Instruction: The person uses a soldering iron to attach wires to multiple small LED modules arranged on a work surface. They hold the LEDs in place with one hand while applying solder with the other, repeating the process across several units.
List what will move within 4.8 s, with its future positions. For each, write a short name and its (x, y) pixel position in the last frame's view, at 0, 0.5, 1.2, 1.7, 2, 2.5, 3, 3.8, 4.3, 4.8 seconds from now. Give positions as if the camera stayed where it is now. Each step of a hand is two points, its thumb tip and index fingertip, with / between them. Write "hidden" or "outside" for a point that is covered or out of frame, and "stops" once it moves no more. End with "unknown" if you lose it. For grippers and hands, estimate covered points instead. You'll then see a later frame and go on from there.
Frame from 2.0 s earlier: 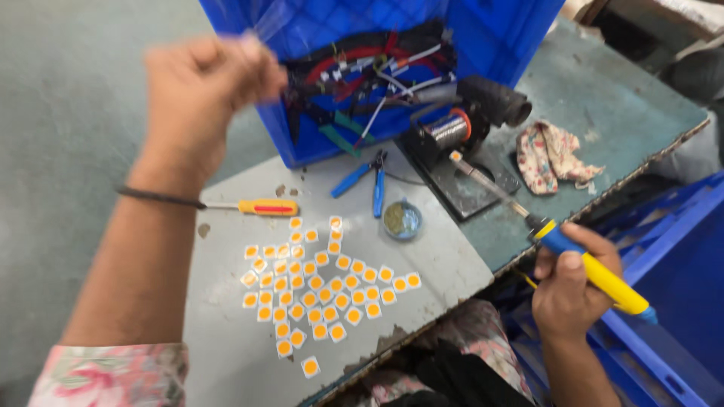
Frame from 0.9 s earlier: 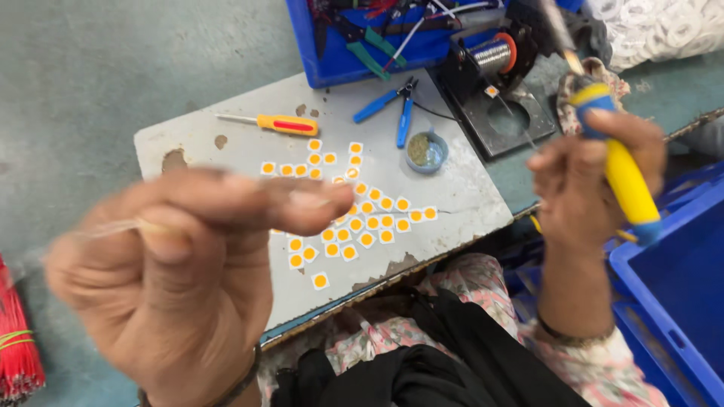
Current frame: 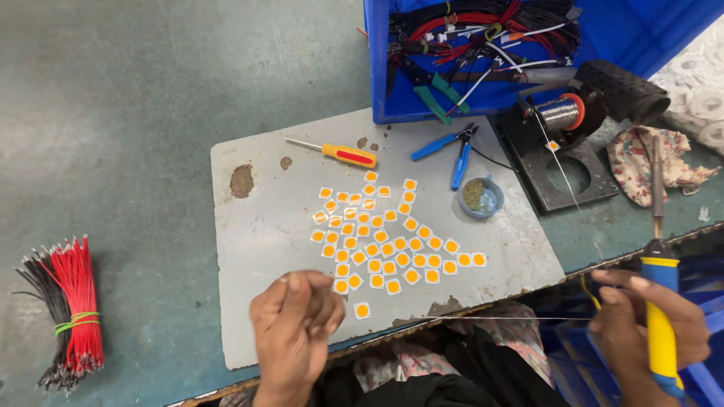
yellow and blue soldering iron: (661, 288) (613, 288) (585, 253) (715, 242) outside outside (717, 200) (483, 348) (424, 310) (507, 214)
thin silver solder wire: (475, 318) (487, 345) (483, 333) (540, 297) (493, 320) (508, 304) (513, 356) (425, 353) (391, 340) (322, 198)
left hand: (294, 281)/(327, 286) (393, 357)/(403, 353) (378, 369)/(396, 400) (416, 346)/(427, 375) (404, 352)/(418, 373) (405, 349)/(424, 375) (369, 354)/(371, 386) (409, 379)/(395, 378) (374, 351)/(370, 351) (318, 209)/(317, 191)
right hand: (617, 289)/(641, 282) (559, 292)/(592, 280) (531, 262)/(563, 247) (629, 244)/(688, 229) (647, 167)/outside outside outside (449, 369)/(441, 326) (415, 349)/(403, 336) (490, 242)/(497, 207)

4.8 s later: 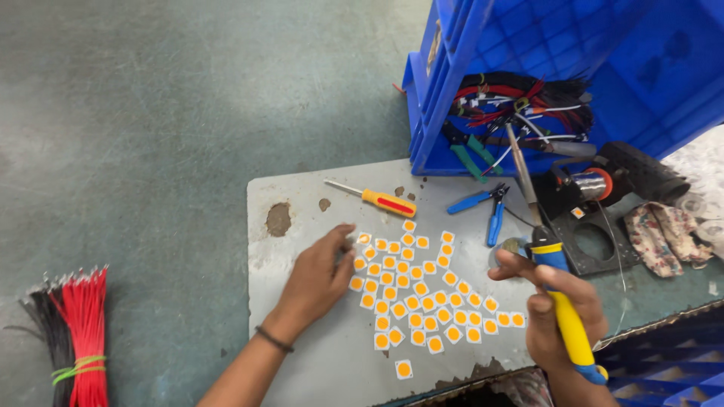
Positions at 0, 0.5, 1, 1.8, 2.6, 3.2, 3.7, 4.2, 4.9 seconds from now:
yellow and blue soldering iron: (554, 277) (601, 226) (503, 249) (490, 251) (489, 252) (484, 253) (474, 255) (475, 256) (465, 281)
thin silver solder wire: (354, 242) (345, 261) (367, 336) (367, 338) (367, 336) (362, 332) (362, 333) (362, 331) (417, 309)
left hand: (349, 253)/(349, 234) (345, 262)/(342, 262) (361, 284)/(354, 284) (368, 286)/(364, 280) (368, 284)/(365, 279) (356, 280)/(349, 276) (358, 281)/(353, 277) (360, 276)/(356, 274) (419, 311)/(416, 313)
right hand: (537, 304)/(544, 269) (633, 241)/(600, 213) (502, 240)/(494, 240) (484, 243)/(477, 241) (482, 244)/(475, 244) (481, 247)/(473, 244) (468, 250)/(460, 246) (472, 251)/(465, 246) (430, 315)/(446, 291)

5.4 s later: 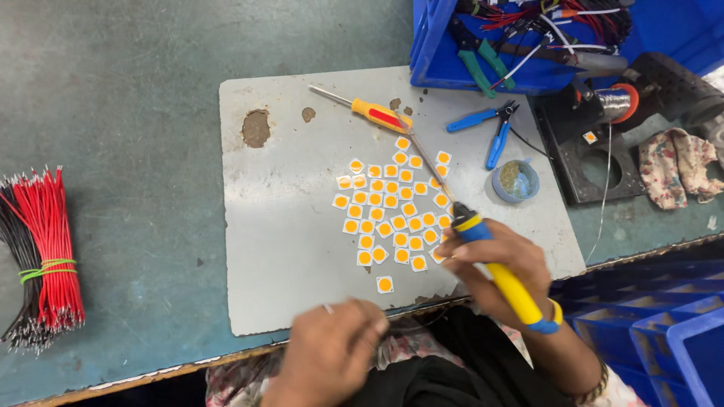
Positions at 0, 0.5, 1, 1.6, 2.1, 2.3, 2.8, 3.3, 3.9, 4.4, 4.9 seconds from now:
yellow and blue soldering iron: (480, 240) (559, 222) (554, 171) (511, 178) (506, 174) (506, 174) (509, 181) (507, 186) stops
thin silver solder wire: (413, 322) (387, 260) (366, 208) (370, 199) (371, 196) (371, 196) (364, 202) stops
left hand: (375, 325)/(373, 319) (389, 278)/(384, 273) (364, 220)/(359, 217) (365, 218)/(358, 216) (367, 217)/(360, 215) (368, 215)/(360, 213) (357, 224)/(348, 223) stops
right hand: (444, 259)/(463, 248) (545, 239)/(557, 195) (550, 164)/(544, 161) (499, 173)/(496, 169) (494, 170)/(492, 167) (494, 170)/(492, 168) (496, 180)/(494, 172) (493, 189)/(492, 178) stops

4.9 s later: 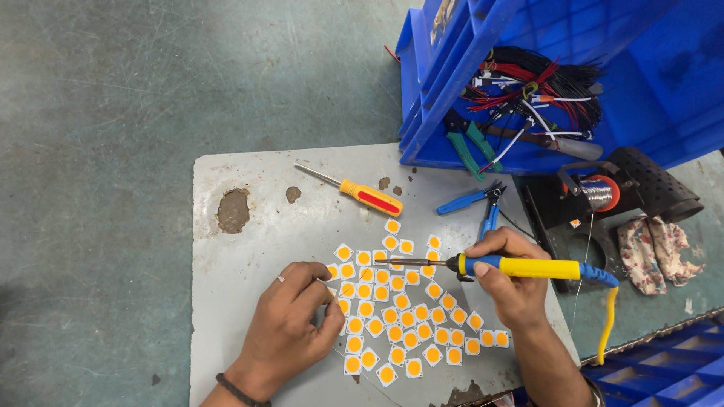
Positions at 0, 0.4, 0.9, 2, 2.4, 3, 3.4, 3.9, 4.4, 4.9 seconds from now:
yellow and blue soldering iron: (491, 267) (481, 269) (482, 267) (484, 270) (480, 275) (476, 277) (477, 277) (469, 280) (467, 266) (468, 265)
thin silver solder wire: (342, 279) (342, 278) (344, 275) (347, 275) (340, 279) (342, 279) (339, 280) (340, 282) (339, 262) (338, 261)
left hand: (333, 303)/(323, 305) (333, 302)/(322, 302) (335, 295)/(327, 297) (343, 298)/(334, 295) (332, 302)/(320, 298) (335, 300)/(324, 300) (327, 299)/(316, 301) (332, 297)/(319, 302) (333, 280)/(327, 277) (334, 279)/(326, 278)
right hand: (478, 268)/(474, 256) (468, 270)/(464, 260) (469, 269)/(465, 257) (475, 274)/(469, 261) (470, 280)/(465, 266) (463, 282)/(458, 269) (465, 284)/(461, 269) (460, 287)/(453, 274) (454, 267)/(452, 256) (455, 267)/(453, 254)

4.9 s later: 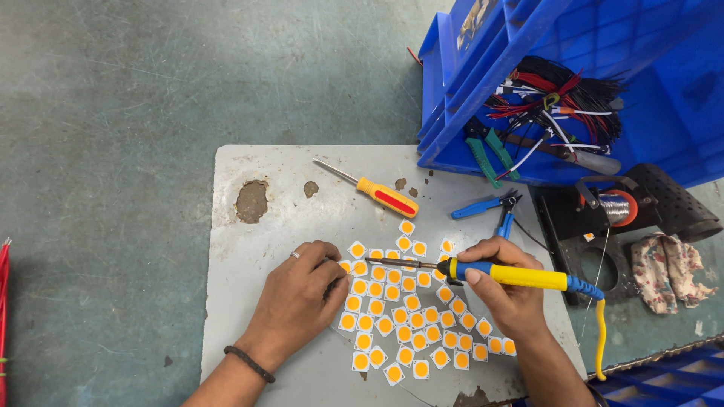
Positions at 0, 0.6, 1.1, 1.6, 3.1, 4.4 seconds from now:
yellow and blue soldering iron: (481, 272) (488, 268) (477, 257) (488, 250) (458, 246) (475, 251)
thin silver solder wire: (348, 262) (350, 255) (331, 256) (318, 247) (334, 258) (352, 261)
left hand: (343, 280)/(335, 278) (343, 276)/(337, 271) (320, 260)/(313, 260) (308, 245)/(304, 250) (324, 264)/(319, 264) (344, 272)/(339, 273)
right hand: (467, 274)/(465, 261) (476, 269)/(472, 256) (465, 259)/(462, 247) (478, 253)/(474, 238) (447, 249)/(443, 236) (466, 255)/(461, 243)

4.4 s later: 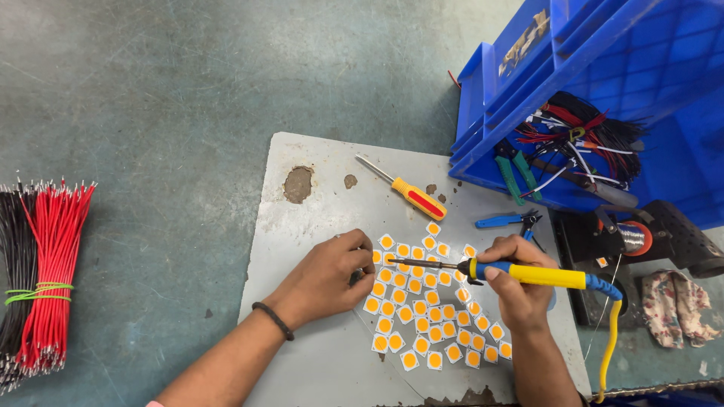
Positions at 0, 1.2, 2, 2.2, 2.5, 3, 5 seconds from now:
yellow and blue soldering iron: (498, 271) (511, 268) (492, 315) (485, 319) (478, 309) (480, 283) outside
thin silver solder wire: (378, 265) (387, 255) (429, 336) (441, 344) (428, 332) (336, 328) outside
left hand: (369, 273)/(363, 274) (376, 264)/(377, 265) (422, 345)/(420, 337) (436, 345)/(435, 336) (420, 340)/(416, 335) (330, 332)/(325, 337) unknown
right hand: (488, 274)/(484, 262) (499, 268)/(495, 254) (473, 339)/(474, 302) (441, 348)/(465, 317) (435, 330)/(457, 316) (446, 300)/(455, 296) outside

